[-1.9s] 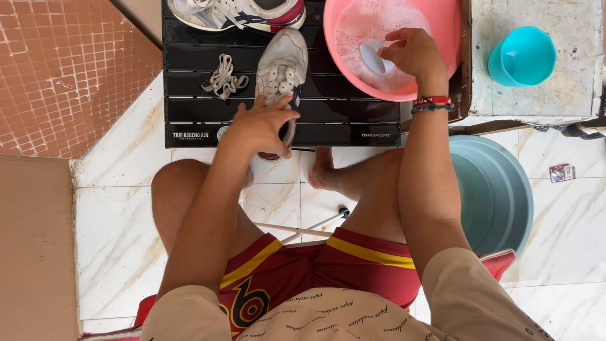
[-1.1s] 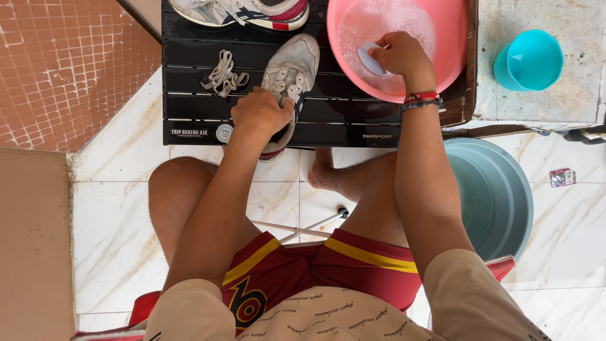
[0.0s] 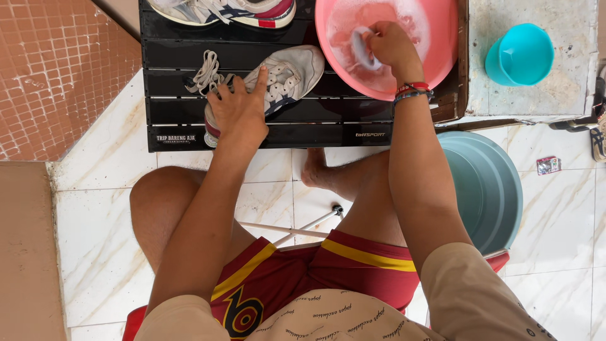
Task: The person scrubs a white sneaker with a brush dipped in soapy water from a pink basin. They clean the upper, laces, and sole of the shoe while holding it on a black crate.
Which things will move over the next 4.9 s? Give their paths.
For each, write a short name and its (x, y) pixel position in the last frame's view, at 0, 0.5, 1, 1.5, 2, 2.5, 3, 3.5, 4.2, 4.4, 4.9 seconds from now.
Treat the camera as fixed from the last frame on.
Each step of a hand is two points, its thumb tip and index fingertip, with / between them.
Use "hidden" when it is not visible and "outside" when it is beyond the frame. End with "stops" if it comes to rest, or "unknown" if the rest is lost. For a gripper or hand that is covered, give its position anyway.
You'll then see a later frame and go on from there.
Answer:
pale blue scrub brush: (365, 49) (361, 46) (364, 43) (367, 41) (360, 46) (360, 50) (358, 48) (293, 56) (270, 86) (281, 69) (262, 89)
left hand: (261, 130)/(264, 69) (271, 138)/(260, 71) (257, 130)/(265, 82) (256, 134)/(264, 83) (256, 134)/(265, 83) (249, 129)/(264, 82) (251, 131)/(263, 82) (264, 130)/(232, 75) (264, 136)/(229, 80) (265, 140)/(227, 86) (262, 141)/(236, 100)
right hand: (368, 35)/(365, 42) (363, 35)/(358, 43) (365, 27)/(362, 39) (366, 25)/(373, 40) (353, 28)/(353, 43) (355, 34)/(360, 53) (356, 32)/(357, 43) (296, 29)/(289, 43) (257, 73)/(260, 82) (267, 60)/(276, 65) (246, 77)/(257, 90)

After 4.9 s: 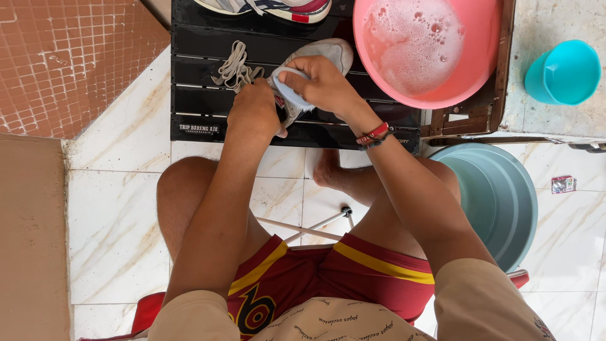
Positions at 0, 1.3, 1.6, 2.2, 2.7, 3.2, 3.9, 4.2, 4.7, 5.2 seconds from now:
pale blue scrub brush: (294, 88) (302, 88) (293, 86) (315, 74) (314, 69) (293, 84) (321, 81) (322, 80) (300, 92) (303, 99)
left hand: (286, 141)/(262, 96) (285, 140)/(259, 92) (286, 137)/(262, 87) (286, 138)/(256, 77) (287, 139)/(254, 90) (286, 140)/(251, 79) (288, 141)/(251, 79) (298, 112)/(253, 75) (292, 116)/(254, 75) (290, 138)/(255, 73)
right hand: (279, 75)/(288, 89) (286, 72)/(285, 83) (279, 73)/(284, 84) (301, 62)/(302, 67) (297, 60)/(304, 63) (278, 77)/(282, 87) (308, 65)/(317, 79) (314, 75)/(325, 86) (285, 73)/(297, 86) (283, 79)/(302, 91)

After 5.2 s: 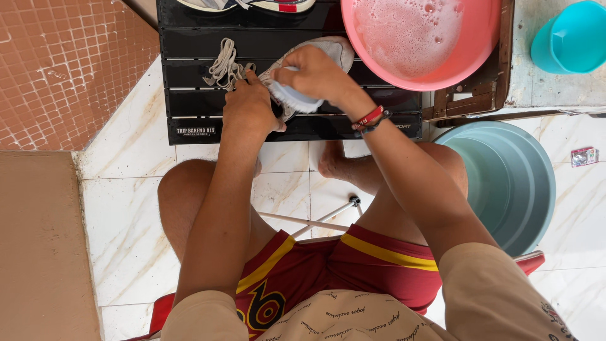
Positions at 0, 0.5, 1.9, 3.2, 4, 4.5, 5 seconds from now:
pale blue scrub brush: (294, 92) (302, 63) (284, 71) (281, 71) (298, 66) (300, 79) (286, 99)
left hand: (286, 133)/(246, 70) (287, 132)/(249, 83) (282, 109)/(257, 99) (279, 133)/(247, 95) (274, 127)/(252, 90) (274, 109)/(253, 61) (256, 109)/(250, 56)
right hand: (272, 73)/(293, 84) (287, 55)/(303, 57) (271, 69)/(287, 60) (266, 74)/(281, 65) (281, 73)/(292, 54) (293, 88)/(299, 84) (279, 110)/(284, 104)

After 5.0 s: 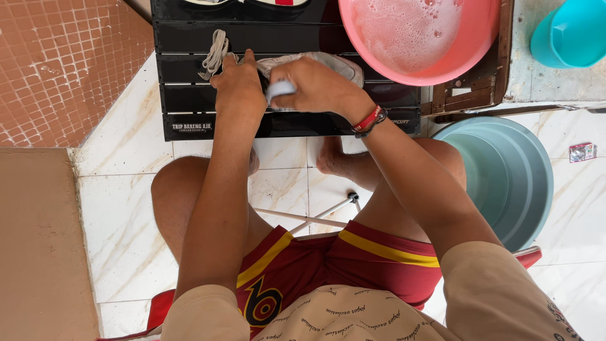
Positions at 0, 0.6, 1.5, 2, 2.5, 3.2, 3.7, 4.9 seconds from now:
pale blue scrub brush: (282, 94) (284, 73) (277, 96) (351, 13) (398, 39) (387, 33) (394, 29) (388, 28)
left hand: (252, 105)/(246, 51) (258, 115)/(247, 50) (263, 120)/(247, 52) (246, 111)/(246, 52) (273, 107)/(245, 57) (275, 93)/(244, 56) stops
right hand: (276, 105)/(281, 99) (275, 80)/(282, 68) (264, 110)/(268, 98) outside/(359, 2) (396, 25)/(390, 36) (384, 3)/(386, 24) (393, 7)/(387, 19) (385, 3)/(383, 20)

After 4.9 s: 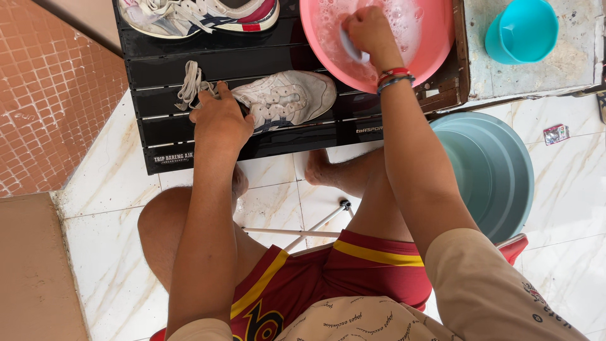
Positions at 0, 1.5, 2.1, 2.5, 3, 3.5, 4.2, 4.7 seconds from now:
pale blue scrub brush: (354, 42) (361, 35) (353, 41) (348, 45) (288, 58) (261, 98) (260, 91) (260, 96)
left hand: (252, 117)/(218, 83) (253, 115)/(219, 82) (252, 116)/(219, 81) (252, 115)/(218, 81) (254, 123)/(219, 83) (259, 133)/(222, 83) (246, 132)/(221, 81) (238, 134)/(221, 80)
right hand: (347, 19)/(348, 34) (353, 9)/(362, 26) (346, 20)/(355, 34) (337, 21)/(345, 37) (287, 28)/(283, 42) (243, 88)/(256, 98) (251, 90)/(267, 94) (246, 92)/(263, 99)

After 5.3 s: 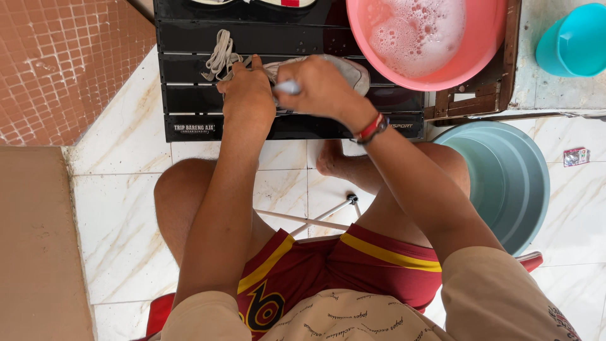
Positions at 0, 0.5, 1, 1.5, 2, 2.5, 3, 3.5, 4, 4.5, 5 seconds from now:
pale blue scrub brush: (289, 89) (292, 78) (281, 103) (295, 76) (281, 107) (297, 74) (300, 67) (294, 89) (302, 77) (315, 64) (329, 54)
left hand: (258, 110)/(252, 56) (266, 118)/(257, 58) (259, 115)/(256, 59) (263, 122)/(255, 59) (261, 121)/(256, 59) (258, 115)/(255, 57) (260, 116)/(257, 55) (276, 116)/(256, 54) (266, 111)/(255, 53) (285, 100)/(269, 71) (284, 109)/(282, 103)
right hand: (284, 95)/(288, 98) (284, 80)/(294, 81) (273, 109)/(275, 108) (285, 74)/(295, 80) (273, 113)/(279, 113) (287, 74)/(297, 76) (290, 73)/(301, 68) (286, 105)/(292, 85) (298, 92)/(303, 71) (311, 78)/(319, 61) (322, 67)/(337, 52)

